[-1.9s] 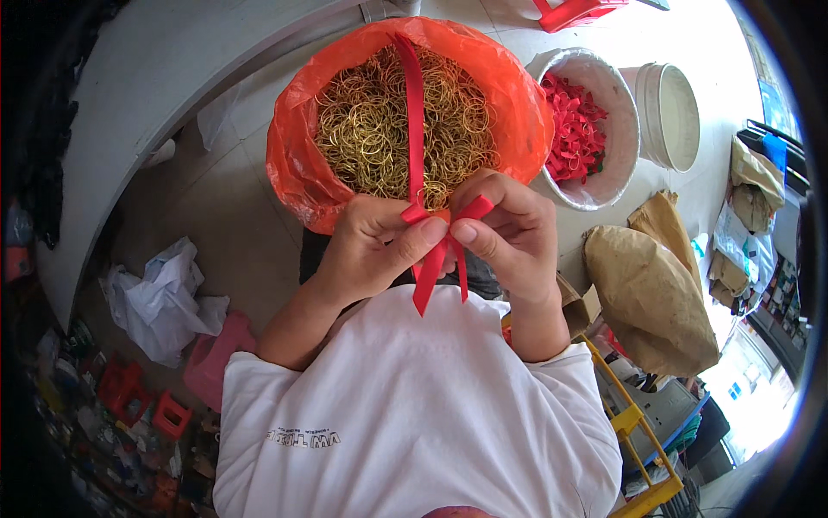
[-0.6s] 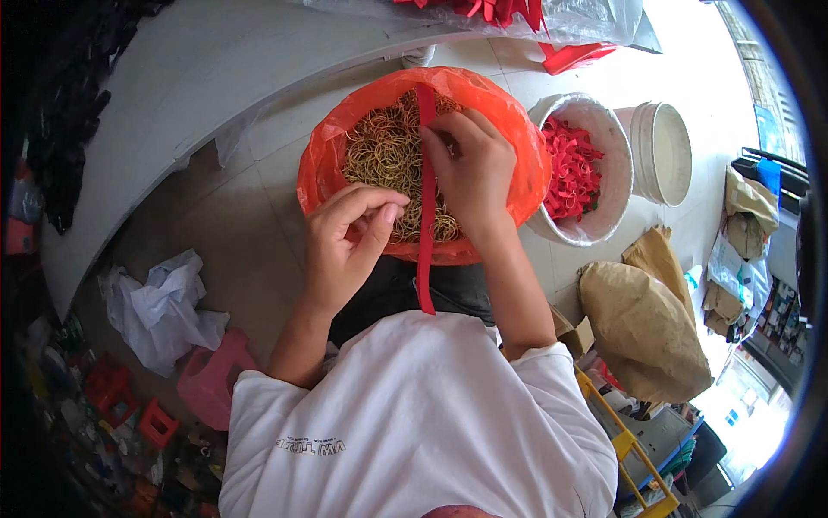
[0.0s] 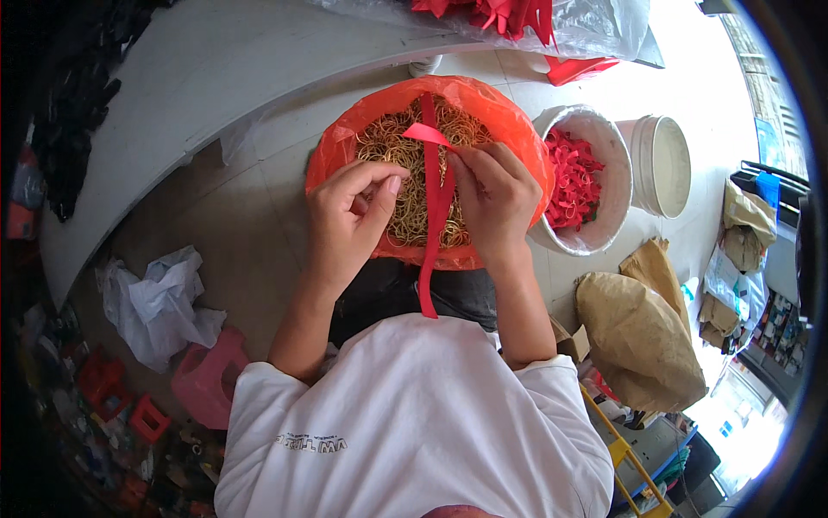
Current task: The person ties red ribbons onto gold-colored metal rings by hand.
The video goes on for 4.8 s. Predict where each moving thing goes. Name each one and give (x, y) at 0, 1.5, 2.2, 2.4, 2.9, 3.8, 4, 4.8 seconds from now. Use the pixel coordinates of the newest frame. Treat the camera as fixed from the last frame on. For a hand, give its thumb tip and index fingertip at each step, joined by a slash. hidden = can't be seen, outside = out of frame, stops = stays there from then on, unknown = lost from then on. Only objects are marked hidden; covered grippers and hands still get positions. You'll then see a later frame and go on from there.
red ribbon: (440, 162) (467, 220) (452, 209) (443, 235) (437, 255) (449, 287) (454, 279) (433, 272)
left hand: (396, 182)/(402, 172) (448, 234)/(459, 227) (431, 239)/(442, 198) (415, 225)/(421, 205) (437, 260)/(436, 246) (445, 264)/(448, 259) (455, 281)/(458, 260) (436, 275)/(438, 258)
right hand: (453, 161)/(459, 159) (477, 200)/(495, 200) (449, 235)/(453, 210) (453, 248)/(453, 236) (448, 260)/(450, 243) (471, 279)/(469, 267) (465, 255)/(466, 247) (457, 276)/(455, 266)

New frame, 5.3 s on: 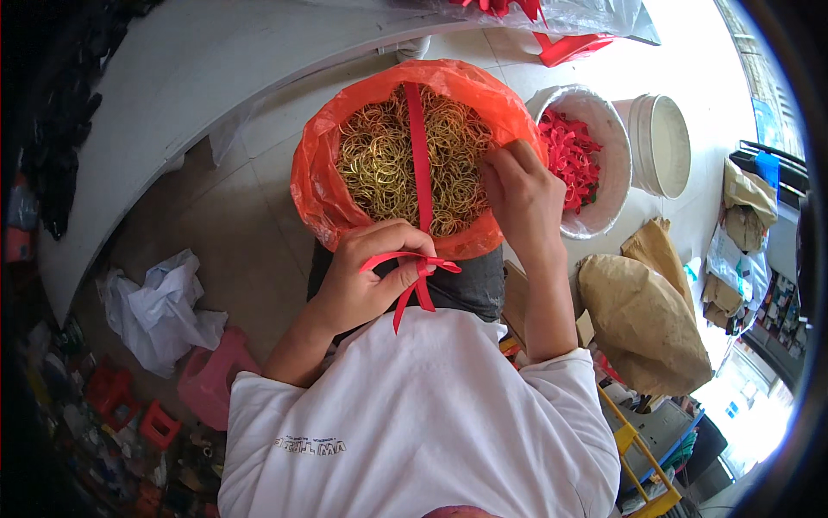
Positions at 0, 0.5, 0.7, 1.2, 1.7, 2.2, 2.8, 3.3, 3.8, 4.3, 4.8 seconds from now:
red ribbon: (419, 265) (413, 251) (422, 244) (434, 245) (406, 224) (412, 210) (432, 266) (438, 238) (445, 239) (451, 237) (449, 243)
gold metal ring: hidden (491, 167) (502, 169) (469, 225) (445, 221) (445, 220) hidden hidden hidden hidden hidden
left hand: (433, 267)/(426, 255) (425, 252)/(421, 242) (435, 242)/(432, 235) (442, 256)/(441, 240) (415, 225)/(422, 215) (413, 224)/(421, 205) (436, 265)/(433, 244) (438, 247)/(432, 215) (429, 244)/(428, 227) (439, 244)/(443, 230) (439, 254)/(436, 246)
right hand: (494, 169)/(494, 161) (501, 172)/(505, 168) (513, 181)/(511, 182) (492, 215)/(478, 211) (462, 228)/(461, 220) (453, 225)/(451, 204) (456, 262)/(458, 258) (447, 261)/(455, 251) (470, 246)/(476, 236) (473, 240)/(464, 220) (467, 237)/(471, 232)

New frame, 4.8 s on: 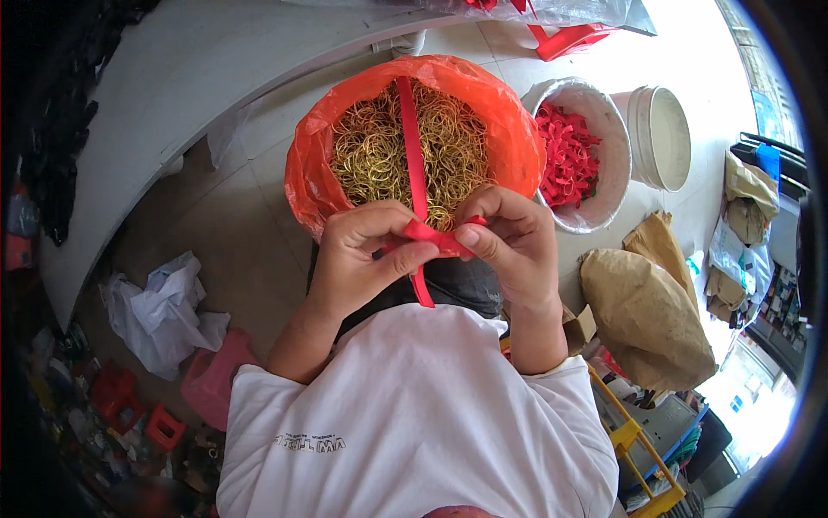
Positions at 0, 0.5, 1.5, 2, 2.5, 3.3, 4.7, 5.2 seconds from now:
red ribbon: (441, 241) (442, 244) (437, 267) (604, 190) hidden hidden hidden hidden
red ribbon: hidden hidden hidden hidden hidden (426, 150) (407, 200) (442, 215)
bunch of red ribbon strips: (417, 181) (417, 181) (417, 181) (417, 181) (417, 181) (423, 217) (383, 176) (383, 176)
left hand: (431, 251)/(429, 244) (433, 242)/(430, 229) (434, 266)/(409, 280) (408, 221)/(420, 202) (384, 213)/(396, 207) (411, 159)/(411, 154) (380, 176)/(393, 166) (439, 217)/(447, 210)
right hand: (459, 234)/(463, 229) (455, 239)/(458, 238) (447, 264)/(458, 261) (617, 195)/(621, 196) (416, 146)/(432, 147) (434, 184)/(440, 176) (435, 264)/(416, 245) (448, 190)/(463, 189)

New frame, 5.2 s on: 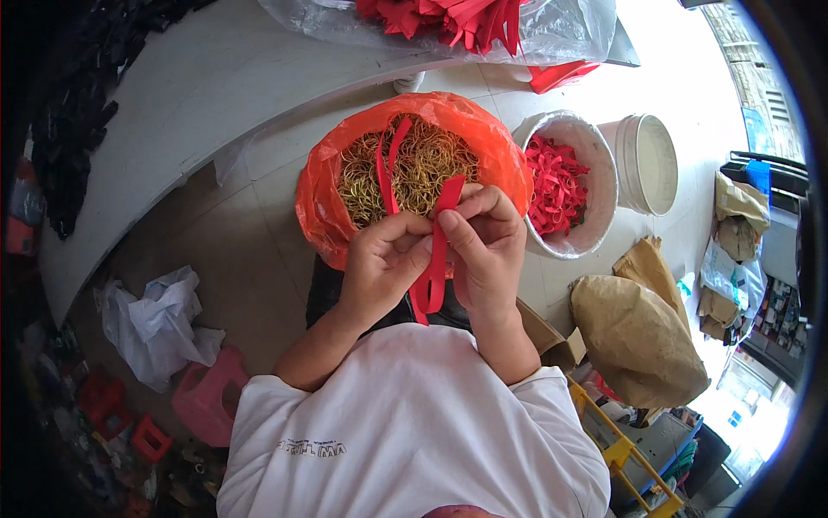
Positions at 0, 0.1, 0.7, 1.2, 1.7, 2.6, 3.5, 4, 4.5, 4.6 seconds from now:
red ribbon: (440, 240) (443, 234) (430, 211) (438, 262) (438, 281) (428, 293) (393, 231) (416, 224) (414, 239) (414, 235)
gold metal ring: hidden hidden hidden hidden hidden hidden (453, 204) (450, 234) stops
left hand: (437, 241)/(444, 235) (437, 236)/(445, 232) (416, 240)/(423, 204) (434, 288)/(436, 237) (429, 291)/(433, 279) (433, 289)/(435, 270) (400, 232)/(401, 217) (423, 219)/(425, 200) (419, 252)/(428, 235) (418, 242)/(421, 225)
right hand: (446, 216)/(459, 216) (452, 214)/(463, 215) (437, 237)/(444, 207) (447, 267)/(453, 261) (449, 288)/(448, 271) (447, 265)/(443, 259) (459, 208)/(463, 197) (460, 240)/(457, 239) (447, 240)/(446, 218) (446, 245)/(445, 223)

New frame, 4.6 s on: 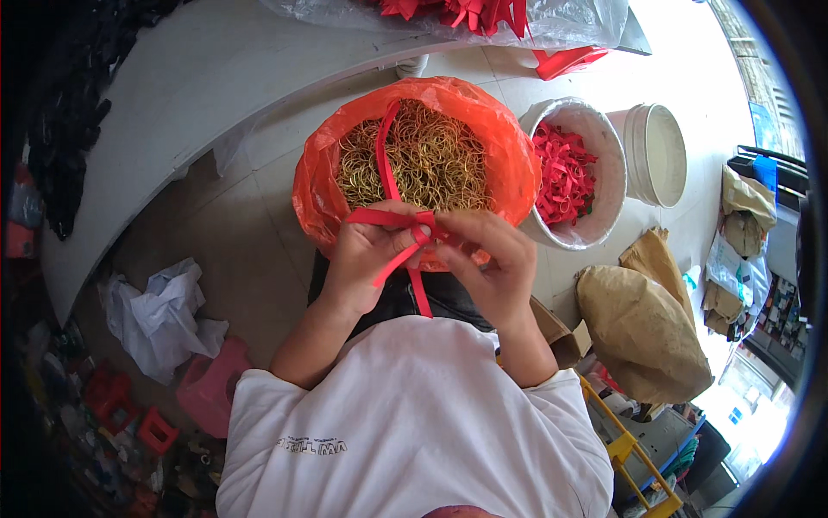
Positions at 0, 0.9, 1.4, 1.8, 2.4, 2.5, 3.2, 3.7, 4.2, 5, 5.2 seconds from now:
red ribbon: (414, 228) (428, 275) (445, 266) (453, 281) (445, 264) (445, 263) (444, 262) (444, 259) (440, 298) (439, 275) (449, 268)
gold metal ring: (445, 230) (465, 245) (475, 253) hidden hidden hidden hidden hidden hidden hidden hidden
left hand: (418, 235)/(422, 217) (437, 285)/(434, 261) (422, 269)/(419, 259) (432, 283)/(442, 273) (439, 257)/(439, 236) (441, 258)/(442, 233) (439, 276)/(440, 254) (447, 272)/(443, 261) (424, 297)/(422, 301) (444, 272)/(445, 261) (442, 268)/(444, 267)
right hand: (448, 239)/(446, 215) (444, 290)/(455, 286) (465, 272)/(472, 264) (459, 265)/(458, 248) (456, 268)/(470, 265) (454, 267)/(470, 264) (456, 260)/(468, 254) (463, 253)/(467, 252) (470, 294)/(475, 294) (452, 283)/(457, 281) (465, 265)/(471, 259)

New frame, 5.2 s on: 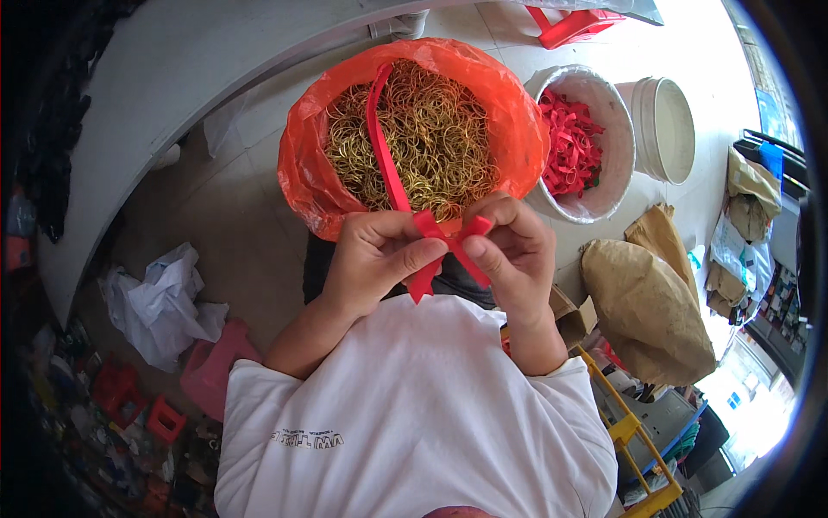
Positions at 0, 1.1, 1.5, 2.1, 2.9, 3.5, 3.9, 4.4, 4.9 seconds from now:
red ribbon: hidden hidden (392, 157) (312, 186) (441, 217) (473, 193) (437, 173) (437, 227) (442, 242)
left hand: (441, 243)/(444, 242) (375, 138)/(363, 140) (391, 155)/(384, 150) (221, 127)/(228, 109) (434, 219)/(446, 206) (424, 226)/(451, 198) (418, 222)/(429, 177) (433, 239)/(435, 208) (431, 252)/(435, 242)
right hand: (467, 240)/(474, 233) (517, 155)/(523, 148) (426, 169)/(429, 150) (445, 275)/(422, 257) (462, 188)/(471, 184) (520, 151)/(539, 153) (436, 213)/(441, 187) (454, 228)/(456, 221) (453, 242)/(447, 221)

